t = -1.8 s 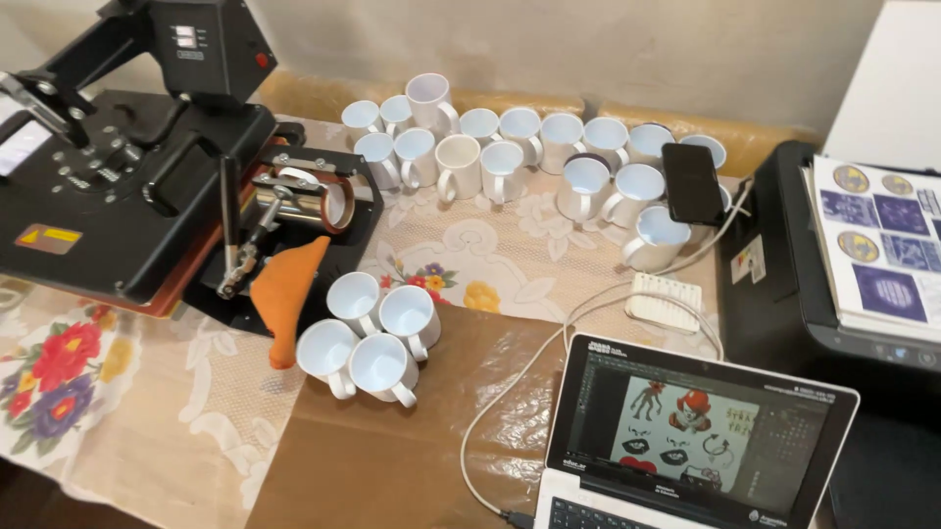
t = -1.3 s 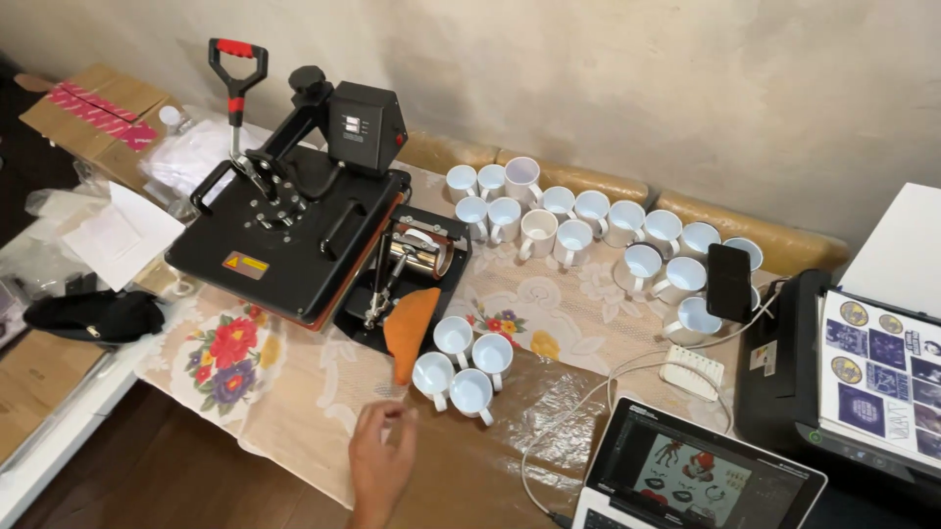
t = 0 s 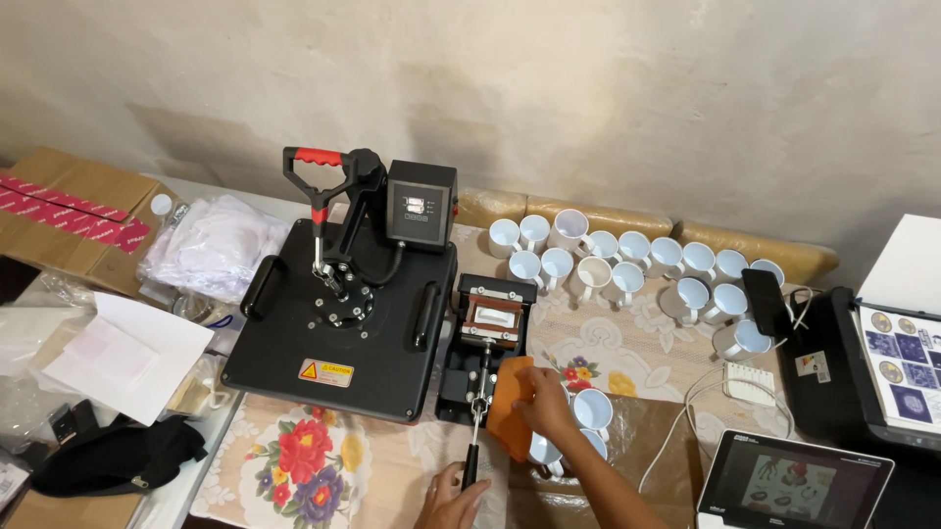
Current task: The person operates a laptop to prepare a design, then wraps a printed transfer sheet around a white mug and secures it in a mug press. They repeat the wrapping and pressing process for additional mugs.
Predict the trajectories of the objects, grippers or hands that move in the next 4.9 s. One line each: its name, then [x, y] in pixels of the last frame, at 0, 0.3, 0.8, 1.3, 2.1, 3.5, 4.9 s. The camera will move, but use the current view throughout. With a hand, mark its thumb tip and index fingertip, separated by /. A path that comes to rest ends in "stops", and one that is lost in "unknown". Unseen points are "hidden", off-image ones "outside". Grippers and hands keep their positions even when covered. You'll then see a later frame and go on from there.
orange cloth: [510, 404] [525, 360] [500, 332] [564, 333] [656, 412] [626, 431] outside
white mug: [494, 319] [494, 319] [492, 316] [549, 325] [661, 375] [619, 400] [630, 396]
black mug press lever: [470, 466] [480, 460] [486, 463] [485, 454] [478, 442] stops
left hand: [475, 499]/[491, 483] [493, 486]/[501, 482] [504, 498]/[504, 497] [499, 485]/[486, 493] [560, 322]/[561, 319] [538, 486]/[532, 483] outside/[493, 518]
right hand: [514, 403]/[519, 374] [531, 356]/[532, 342] [511, 326]/[512, 321] [581, 344]/[587, 337] [665, 423]/[676, 415] [628, 442]/[630, 447] [650, 435]/[656, 453]

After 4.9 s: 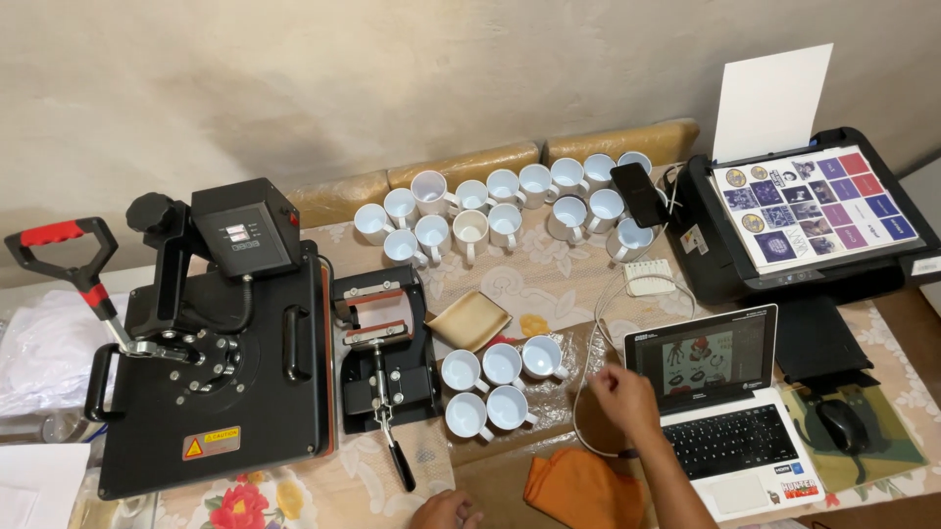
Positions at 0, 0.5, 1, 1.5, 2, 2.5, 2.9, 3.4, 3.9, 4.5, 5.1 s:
white mug with purple transfer: [568, 217] [568, 217] [574, 228] [562, 262] [540, 283] [500, 366] [470, 397] [427, 439] [398, 460] [387, 458] [346, 502]
tan protective wrap sheet: [469, 320] [469, 320] [469, 320] [493, 318] [518, 370] [494, 370] [483, 391] [456, 425] [442, 436] [435, 437] [424, 471]
right hand: [589, 376]/[599, 390] [564, 246]/[591, 235] [573, 255]/[578, 259] [579, 308]/[578, 307] [575, 305]/[563, 304] [520, 368]/[526, 359] [505, 371]/[537, 380] [472, 403]/[509, 409] [462, 418]/[487, 419] [462, 427]/[476, 414] [452, 462]/[473, 442]

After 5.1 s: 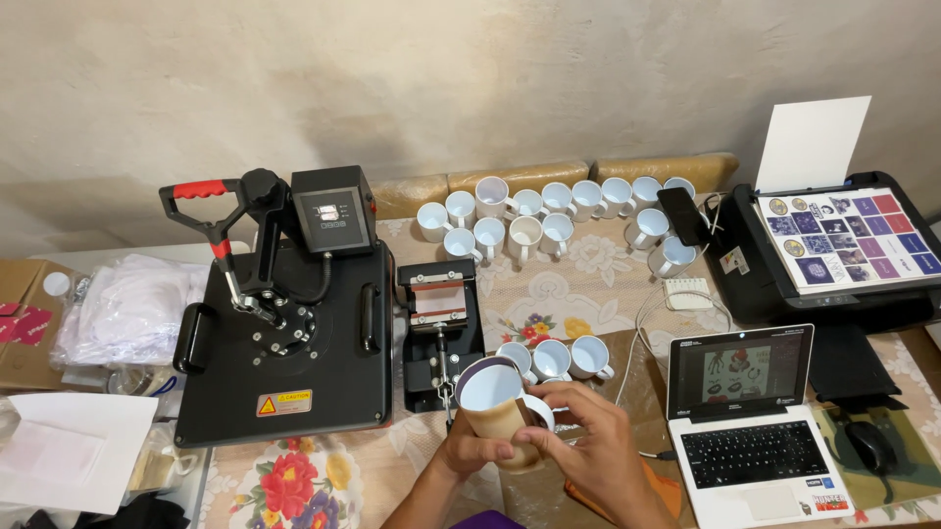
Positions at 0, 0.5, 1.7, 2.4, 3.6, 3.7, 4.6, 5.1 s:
white mug with purple transfer: [497, 406] [506, 398] [536, 335] [503, 311] [529, 311] [534, 309] [515, 317] [510, 318]
tan protective wrap sheet: [503, 429] [509, 422] [537, 349] [502, 320] [529, 319] [533, 318] [515, 325] [510, 328]
black mug press lever: [450, 429] [450, 429] [450, 429] [465, 447] [456, 439] [456, 439] [460, 444] [469, 460]
left hand: [509, 450]/[526, 385] [523, 437]/[526, 369] [529, 387]/[497, 362] [479, 461]/[467, 460] [413, 305]/[375, 281] [401, 271]/[352, 247] [456, 412]/[442, 405] [497, 471]/[470, 456]
right hand: [518, 431]/[537, 415] [527, 427]/[559, 417] [550, 347]/[566, 334] [513, 316]/[510, 300] [539, 316]/[533, 297] [547, 318]/[543, 299] [529, 324]/[532, 311] [521, 326]/[524, 313]

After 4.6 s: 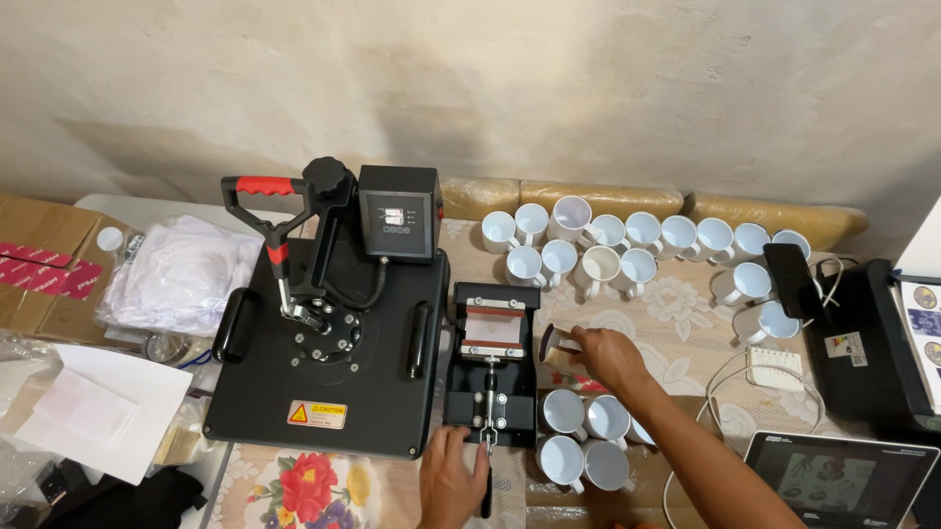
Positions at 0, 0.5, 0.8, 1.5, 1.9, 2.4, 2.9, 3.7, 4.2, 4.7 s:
white mug with purple transfer: [563, 348] [556, 348] [554, 347] [551, 347] [548, 346] stops
left hand: [484, 445]/[470, 432] [512, 504]/[486, 479] [501, 497]/[488, 483] [502, 498]/[489, 482] [503, 500]/[489, 482] stops
right hand: [577, 359]/[583, 347] [567, 359]/[573, 346] [568, 357]/[571, 344] [565, 355]/[568, 343] [563, 355]/[565, 342] [561, 353]/[563, 341] [559, 353]/[559, 341] stops

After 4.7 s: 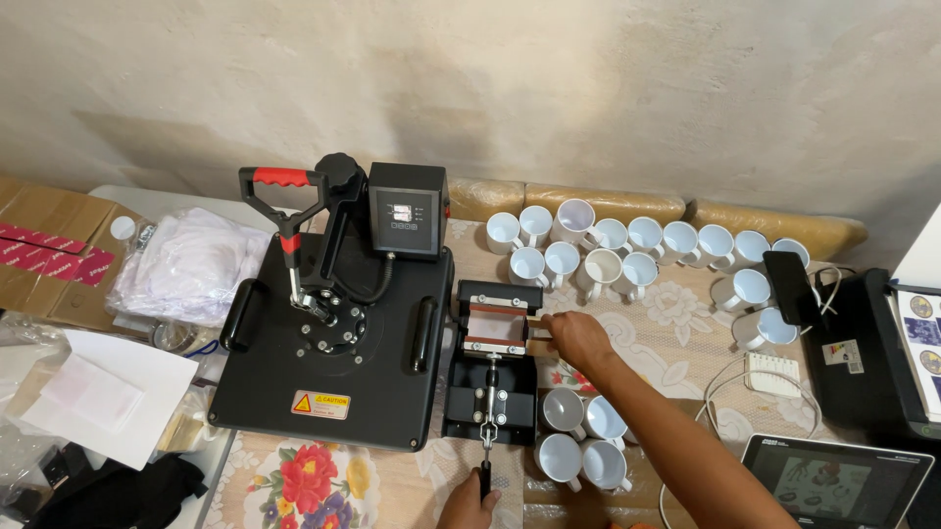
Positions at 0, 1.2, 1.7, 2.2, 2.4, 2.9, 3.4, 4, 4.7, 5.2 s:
white mug with purple transfer: [541, 336] [541, 336] [541, 336] [541, 335] [540, 334] [538, 334] [533, 332] [497, 323] [489, 321] [505, 313]
tan protective wrap sheet: [541, 348] [541, 348] [541, 348] [541, 347] [540, 346] [540, 346] [536, 344] [500, 331] [486, 329] hidden
left hand: [500, 489]/[490, 478] [499, 489]/[490, 475] [501, 489]/[490, 474] [501, 489]/[491, 472] [501, 488]/[491, 473] [501, 489]/[491, 474] [502, 487]/[492, 474] [502, 487]/[491, 479] [502, 484]/[494, 477] [502, 516]/[479, 455]
right hand: [553, 344]/[554, 331] [552, 346]/[553, 331] [553, 346]/[554, 332] [553, 346]/[553, 330] [554, 344]/[555, 330] [553, 344]/[552, 330] [544, 339]/[548, 331] [523, 318]/[513, 320] [500, 319]/[497, 317] [547, 346]/[549, 340]

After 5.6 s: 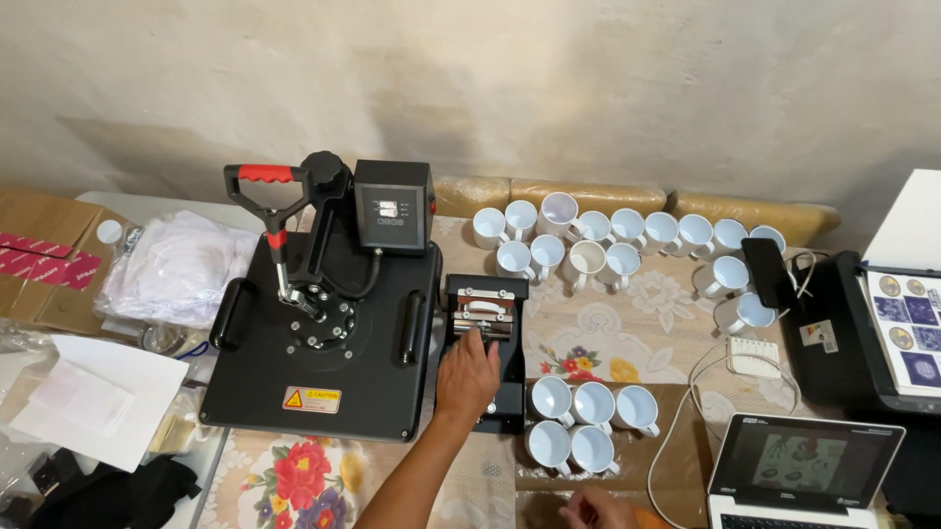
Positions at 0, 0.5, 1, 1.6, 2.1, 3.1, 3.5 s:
orange cloth: [647, 520] [647, 520] outside [566, 506] [511, 390] [517, 402] [517, 402]
black mug press lever: [484, 338] [480, 329] [466, 326] [476, 321] [479, 323] [470, 315] [424, 345]
left hand: [496, 345]/[477, 329] [491, 330]/[474, 322] [477, 325]/[459, 315] [487, 323]/[471, 312] [492, 324]/[475, 311] [484, 318]/[464, 305] [445, 358]/[411, 340]
right hand: [562, 512]/[573, 518] [575, 518]/[586, 523] outside/[640, 497] [580, 490]/[574, 462] [517, 378]/[544, 344] [527, 503]/[541, 453] [728, 512]/[726, 509]

